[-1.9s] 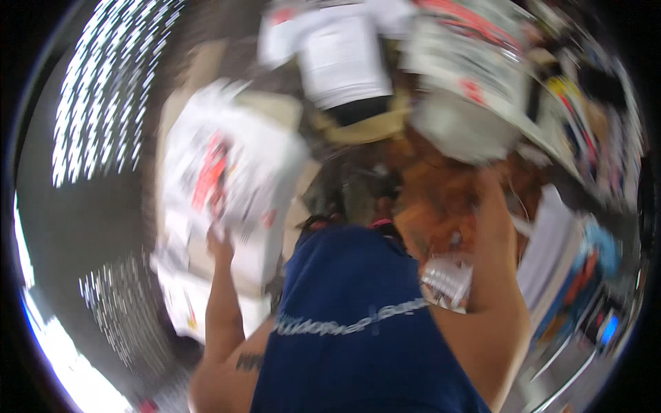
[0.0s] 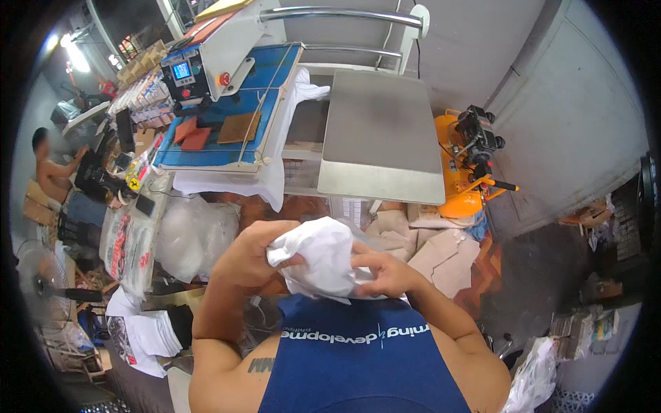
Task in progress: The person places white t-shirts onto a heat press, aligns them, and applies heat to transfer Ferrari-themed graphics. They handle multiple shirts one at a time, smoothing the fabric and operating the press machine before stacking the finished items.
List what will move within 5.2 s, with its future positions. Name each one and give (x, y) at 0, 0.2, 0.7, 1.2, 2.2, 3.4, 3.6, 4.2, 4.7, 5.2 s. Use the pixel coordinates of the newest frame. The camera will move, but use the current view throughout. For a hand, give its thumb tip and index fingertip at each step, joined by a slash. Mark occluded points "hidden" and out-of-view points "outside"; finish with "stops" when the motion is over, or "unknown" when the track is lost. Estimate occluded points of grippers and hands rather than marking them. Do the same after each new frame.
white Ferrari t-shirt: (318, 258) (333, 228) (349, 144) (346, 4) (362, 177) (293, 125) stops
white Ferrari t-shirt: (243, 184) (243, 184) (243, 184) (243, 184) (243, 184) (243, 184) (243, 184) (243, 184) (240, 116) (228, 115)
sliding heat press head with blue plate: (217, 98) (217, 98) (217, 98) (217, 98) (217, 98) (292, 90) (326, 91) (394, 96) (397, 98) (389, 90)
left hand: (306, 267)/(308, 242) (273, 213)/(279, 195) (212, 85)/(207, 70) outside (308, 247)/(315, 235) (206, 132)/(205, 121) (162, 171)/(162, 167) (178, 169)/(181, 170) (181, 184)/(186, 187) (163, 155)/(174, 153)
right hand: (354, 286)/(349, 270) (394, 256)/(398, 242) (514, 143)/(515, 133) (543, 9)/(544, 8) (431, 268)/(431, 250) (285, 110)/(285, 101) (324, 77)/(340, 69) (448, 77)/(469, 87) (431, 80)/(449, 87) (293, 155)/(300, 160)

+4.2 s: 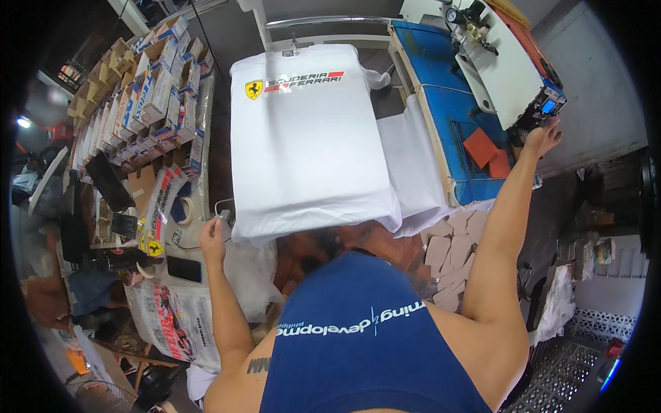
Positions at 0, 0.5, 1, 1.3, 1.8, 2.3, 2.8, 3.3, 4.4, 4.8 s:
white Ferrari t-shirt: (308, 139) (315, 137) (294, 137) (279, 19) (303, 127) (304, 135) (308, 117) (316, 112) (321, 103) (323, 99)
left hand: (219, 223)/(221, 220) (230, 239)/(235, 237) (204, 222)/(216, 210) (134, 65)/(144, 48) (215, 166)/(213, 161) (237, 75)/(234, 77) (245, 48)/(239, 51) (287, 54)/(284, 51) (271, 60)/(270, 57) (264, 140)/(257, 133)
right hand: (554, 119)/(554, 116) (545, 121)/(549, 123) (418, 188)/(413, 186) (453, 1)/outside (409, 141)/(417, 132) (364, 74)/(364, 80) (373, 55)/(377, 59) (345, 54)/(350, 47) (395, 148)/(398, 168) (408, 131)/(406, 129)

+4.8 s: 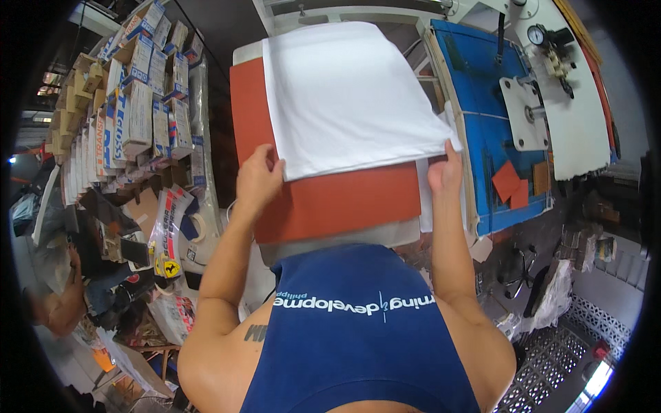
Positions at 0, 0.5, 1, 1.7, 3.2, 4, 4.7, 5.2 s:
white Ferrari t-shirt: (349, 103) (340, 106) (329, 105) stops
small black logo label: hidden hidden hidden (128, 82) (330, 211) (342, 198) (339, 193) (337, 209)
left hand: (277, 154)/(268, 144) (283, 168)/(276, 150) (244, 201)/(241, 193) (137, 116)/(148, 96) (324, 204)/(324, 203) (333, 200)/(330, 195) (278, 211)/(273, 203) (258, 237)/(256, 219)
right hand: (443, 141)/(439, 133) (432, 146)/(443, 145) (435, 134)/(435, 132) (386, 205)/(387, 201) (334, 199)/(333, 194) (346, 189)/(345, 184) (343, 188)/(343, 185) (343, 203)/(342, 199)

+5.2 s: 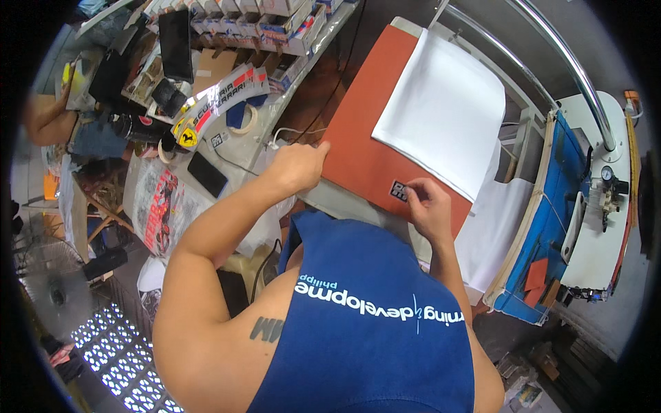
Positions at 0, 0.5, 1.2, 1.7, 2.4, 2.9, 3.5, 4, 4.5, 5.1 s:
small black logo label: (400, 191) (398, 187) (390, 183) (409, 178) (406, 125) (405, 124) (408, 123) (404, 123) stops
left hand: (313, 164)/(320, 149) (316, 182)/(322, 166) (386, 173)/(392, 157) (374, 150)/(378, 144) (379, 126)/(397, 124) (372, 128)/(380, 123) (381, 125)/(386, 122) (376, 123)/(387, 119) (371, 116)/(385, 112) (373, 120)/(393, 118)
right hand: (409, 189)/(410, 186) (409, 186)/(410, 181) (399, 179)/(399, 176) (418, 173)/(418, 171) (413, 124)/(417, 120) (410, 133)/(412, 129) (413, 129)/(420, 123) (409, 130)/(415, 125) stops

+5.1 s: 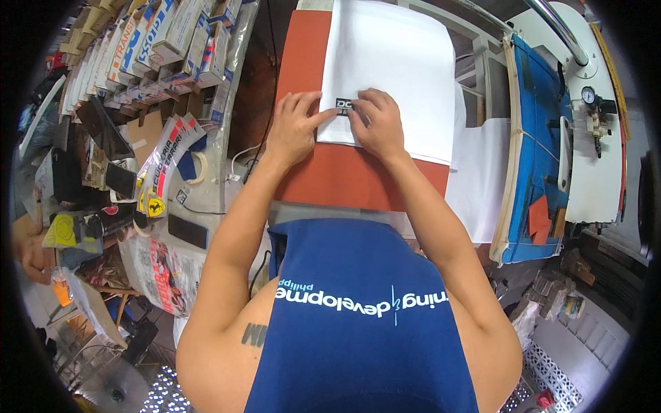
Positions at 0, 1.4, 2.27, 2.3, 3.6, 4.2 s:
white Ferrari t-shirt: (479, 181) (479, 181) (479, 181) (479, 181) (479, 181) (514, 201)
sliding heat press head with blue plate: (558, 153) (557, 149) (483, 129) (474, 129) (359, 104) (359, 104)
left hand: (314, 120)/(334, 110) (239, 180)/(237, 184) (274, 238)/(275, 240) (274, 240)/(275, 242) (318, 242)/(317, 237) (434, 241)/(427, 234)
right hand: (354, 112)/(357, 103) (568, 215)/(569, 222) (509, 186)/(562, 192) (503, 182)/(562, 187) (511, 228)/(516, 226) (528, 191)/(530, 189)

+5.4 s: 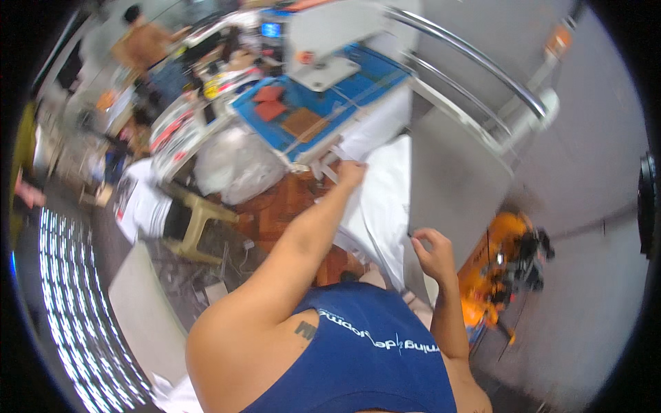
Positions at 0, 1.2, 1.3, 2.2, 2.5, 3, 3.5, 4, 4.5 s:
white Ferrari t-shirt: (380, 206) hidden hidden (211, 402) (211, 402) (211, 402) hidden hidden hidden

